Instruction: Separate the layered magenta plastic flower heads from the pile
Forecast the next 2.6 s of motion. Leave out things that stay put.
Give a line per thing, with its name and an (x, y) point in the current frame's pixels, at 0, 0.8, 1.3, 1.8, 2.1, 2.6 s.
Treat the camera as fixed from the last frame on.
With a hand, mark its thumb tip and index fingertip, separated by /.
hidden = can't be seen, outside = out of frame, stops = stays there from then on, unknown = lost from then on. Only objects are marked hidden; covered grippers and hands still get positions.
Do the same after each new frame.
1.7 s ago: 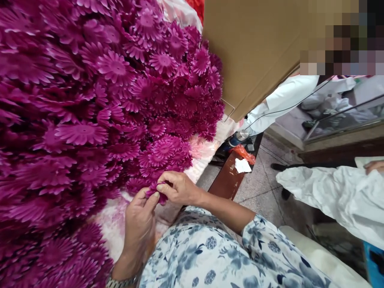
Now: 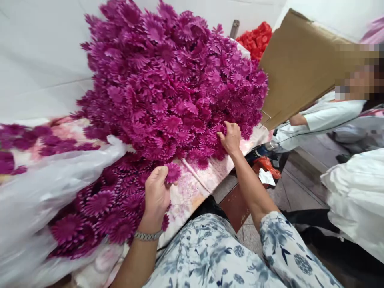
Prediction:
magenta plastic flower head: (172, 173) (165, 178) (170, 174) stops
white woven sack: (357, 196) (357, 196) (357, 196) (249, 187) (239, 184) (213, 166)
left hand: (170, 167)/(167, 173) (171, 180)/(169, 176) (204, 163)/(210, 162) (235, 194)/(228, 198) (220, 202)/(213, 195) (203, 187)/(206, 176)
right hand: (220, 132)/(225, 122) (173, 182)/(168, 173) (206, 166)/(206, 168) (241, 171)/(241, 173) (205, 124)/(204, 108) (138, 93)/(133, 75)

